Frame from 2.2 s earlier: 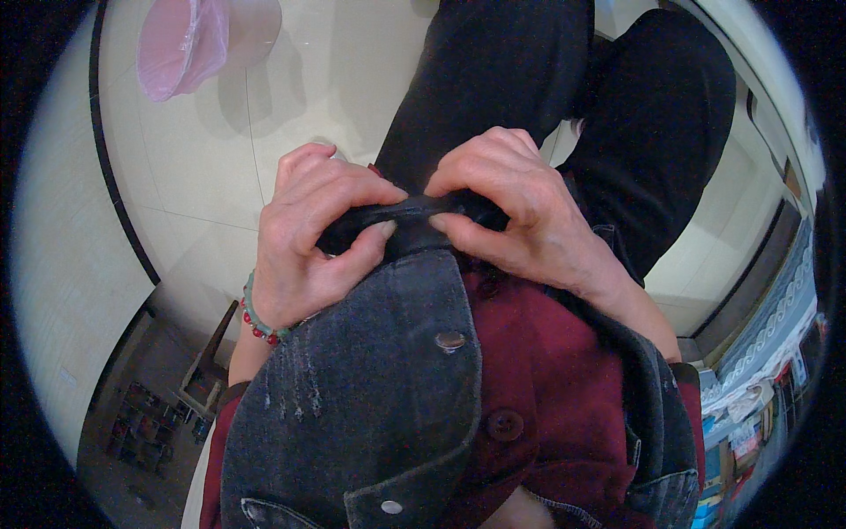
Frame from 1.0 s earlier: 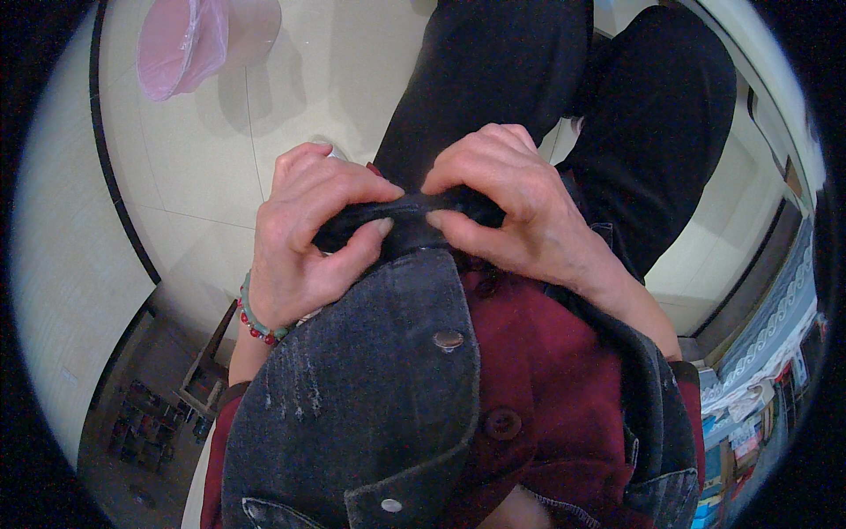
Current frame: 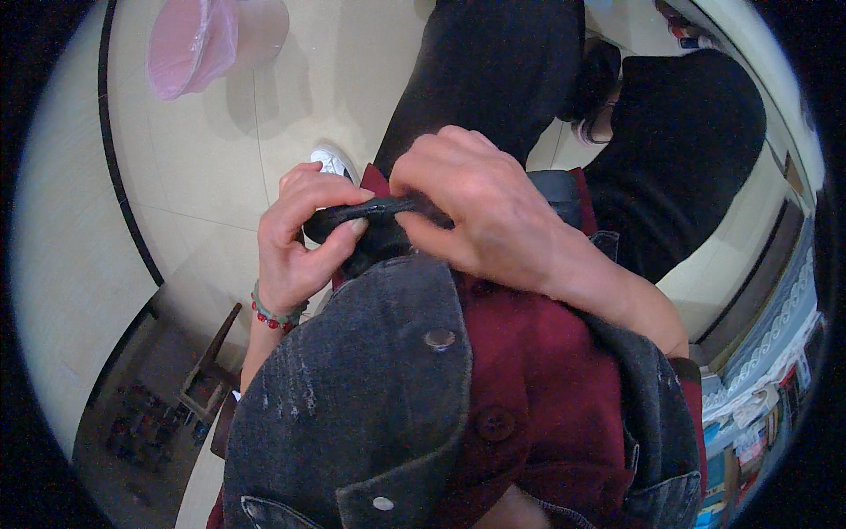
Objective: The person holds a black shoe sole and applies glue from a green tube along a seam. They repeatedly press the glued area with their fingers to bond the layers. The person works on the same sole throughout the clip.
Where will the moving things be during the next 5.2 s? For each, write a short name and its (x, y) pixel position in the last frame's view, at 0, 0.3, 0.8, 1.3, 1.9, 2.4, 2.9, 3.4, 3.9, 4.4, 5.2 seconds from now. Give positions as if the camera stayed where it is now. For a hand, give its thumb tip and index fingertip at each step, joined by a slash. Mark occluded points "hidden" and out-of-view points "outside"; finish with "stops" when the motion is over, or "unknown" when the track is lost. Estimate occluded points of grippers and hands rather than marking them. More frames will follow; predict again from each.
black shoe: (386, 222) (375, 214) (383, 158) (444, 141) (364, 197) (394, 182) (374, 137) (364, 134) (377, 123) (376, 127) (360, 129)
left hand: (353, 226)/(360, 202) (343, 215)/(349, 191) (351, 154)/(365, 131) (417, 122)/(436, 105) (330, 193)/(335, 173) (359, 177)/(372, 152) (316, 124)/(332, 96) (321, 111)/(328, 83) (325, 119)/(339, 83) (331, 122)/(346, 87) (329, 131)/(337, 97)
right hand: (409, 216)/(412, 192) (396, 210)/(399, 184) (412, 158)/(416, 130) (465, 143)/(478, 124) (381, 195)/(391, 170) (421, 177)/(429, 154) (419, 143)/(428, 108) (401, 137)/(412, 108) (421, 134)/(432, 106) (419, 135)/(430, 106) (397, 139)/(392, 82)

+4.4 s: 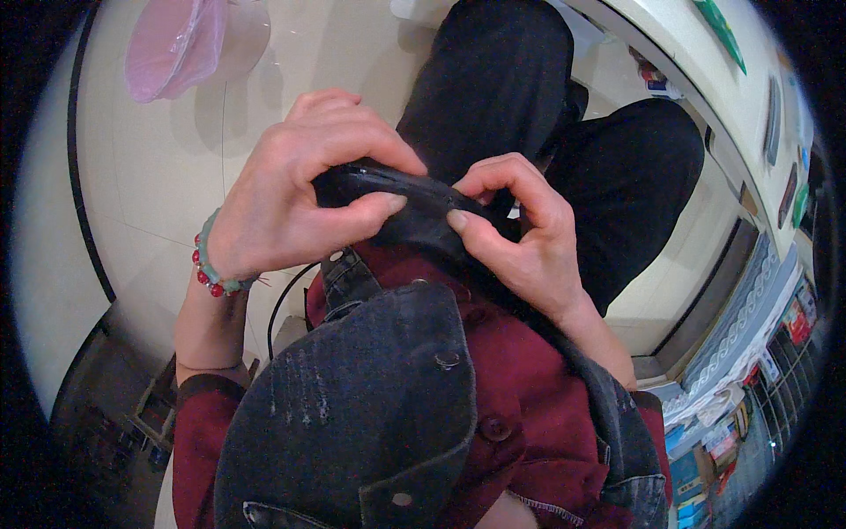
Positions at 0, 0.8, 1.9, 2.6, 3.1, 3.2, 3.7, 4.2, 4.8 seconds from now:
black shoe: (423, 214) (414, 219) (400, 211) (403, 205) (407, 209) (408, 209) (416, 208) (467, 210) (475, 226)
left hand: (382, 206)/(403, 176) (382, 216)/(396, 186) (320, 221)/(320, 117) (353, 210)/(358, 132) (359, 202)/(365, 162) (359, 202)/(367, 161) (384, 205)/(389, 142) (434, 214)/(442, 160) (451, 229)/(466, 175)
right hand: (454, 221)/(467, 196) (439, 225)/(450, 180) (436, 213)/(445, 188) (441, 211)/(456, 182) (441, 214)/(458, 187) (444, 213)/(459, 188) (450, 212)/(464, 186) (479, 221)/(505, 189) (486, 228)/(510, 203)

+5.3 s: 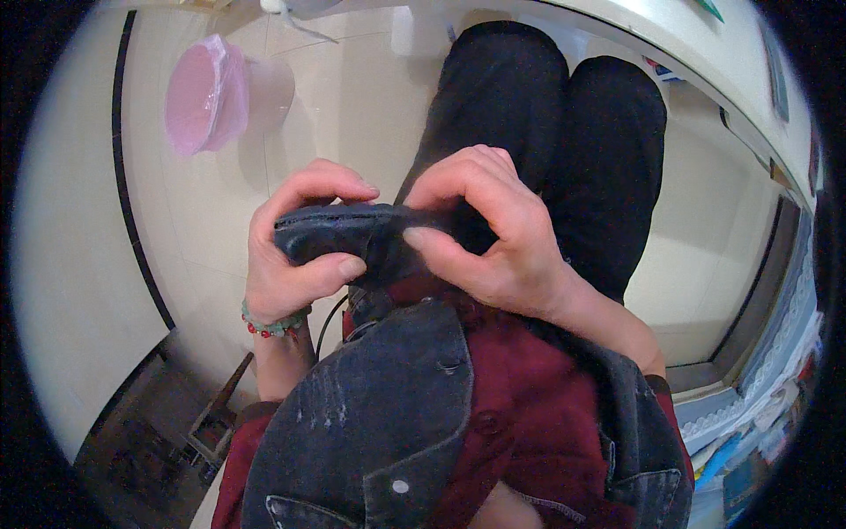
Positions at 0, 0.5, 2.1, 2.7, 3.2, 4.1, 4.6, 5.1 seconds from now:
black shoe: (385, 242) (378, 252) (390, 253) (381, 255) (405, 277) (424, 262) (426, 287) (437, 291)
left hand: (358, 265)/(358, 196) (361, 267)/(363, 224) (358, 256)/(374, 225) (351, 259)/(361, 232) (372, 271)/(388, 244) (402, 267)/(412, 239) (404, 285)/(419, 257) (403, 286)/(417, 261)
right hand: (422, 234)/(426, 209) (406, 247)/(403, 228) (417, 252)/(419, 228) (410, 257)/(410, 232) (423, 277)/(438, 256) (441, 265)/(447, 244) (440, 286)/(451, 263) (470, 274)/(473, 250)

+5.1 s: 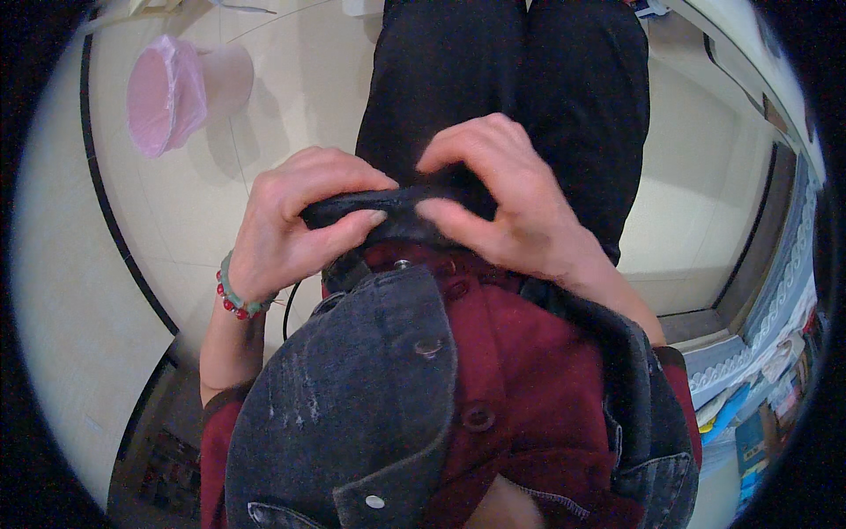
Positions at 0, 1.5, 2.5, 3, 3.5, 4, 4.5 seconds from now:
black shoe: (403, 218) (441, 226) (406, 219) (411, 228) (416, 222) (405, 233) (414, 217)
green glue tube: hidden (619, 37) (452, 198) (450, 211) (480, 205) (422, 207) (484, 197)
left hand: (365, 218)/(377, 188) (378, 232)/(385, 203) (360, 215)/(371, 181) (371, 222)/(380, 188) (373, 219)/(380, 186) (366, 215)/(374, 185) (364, 211)/(374, 181)
right hand: (438, 196)/(436, 166) (616, 101)/(607, 38) (476, 223)/(460, 177) (493, 239)/(470, 187) (515, 231)/(498, 182) (461, 231)/(444, 187) (501, 224)/(506, 187)

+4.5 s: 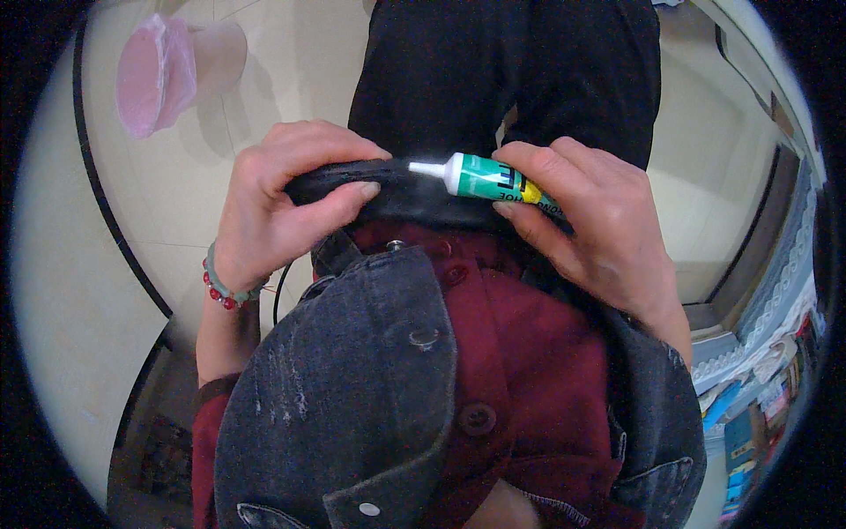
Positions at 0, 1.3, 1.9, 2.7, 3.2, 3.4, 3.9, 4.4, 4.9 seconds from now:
black shoe: (412, 198) (407, 194) (408, 198) (416, 194) (402, 184) (430, 198) (408, 198) (401, 197) (403, 187)
green glue tube: (489, 180) (481, 170) (482, 173) (498, 139) (471, 186) (514, 236) (459, 236) (435, 242) (444, 229)
left hand: (359, 192)/(371, 160) (344, 191)/(359, 160) (345, 196)/(360, 164) (347, 198)/(361, 167) (371, 201)/(381, 168) (388, 208)/(398, 171) (385, 208)/(393, 173) (380, 213)/(391, 176) (373, 211)/(378, 170)
right hand: (504, 208)/(512, 169) (504, 195)/(494, 153) (504, 194)/(495, 154) (481, 175)/(488, 138) (470, 205)/(463, 169) (467, 213)/(473, 192) (435, 207)/(431, 165) (433, 202)/(427, 171) (432, 193)/(431, 160)

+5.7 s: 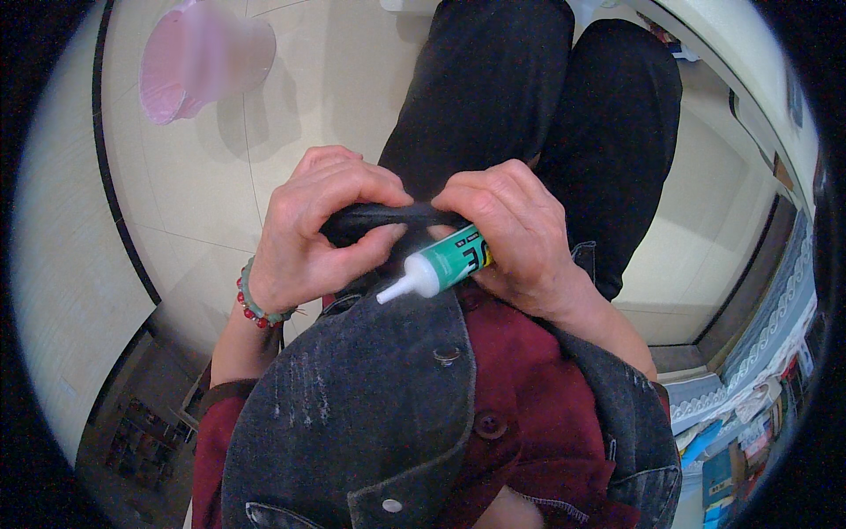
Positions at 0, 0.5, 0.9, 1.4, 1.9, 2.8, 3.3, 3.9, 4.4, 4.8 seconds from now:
black shoe: (415, 221) (417, 218) (418, 216) (418, 216) (423, 221) (359, 247) (347, 237) (357, 245) (411, 243) (400, 273)
green glue tube: (446, 262) (446, 257) (447, 254) (448, 253) (469, 252) (397, 266) (386, 248) (402, 254) (451, 261) (443, 319)
left hand: (384, 234)/(393, 204) (385, 232)/(397, 199) (384, 228)/(397, 199) (384, 228)/(397, 199) (391, 230)/(400, 203) (351, 250)/(357, 226) (346, 241)/(348, 221) (358, 243)/(358, 225) (386, 250)/(390, 228) (365, 283)/(374, 263)
right hand: (449, 229)/(446, 203) (449, 228)/(447, 200) (450, 225)/(445, 196) (449, 228)/(446, 195) (468, 229)/(460, 193) (423, 251)/(421, 229) (405, 246)/(404, 223) (419, 249)/(414, 231) (449, 247)/(440, 225) (429, 281)/(432, 255)

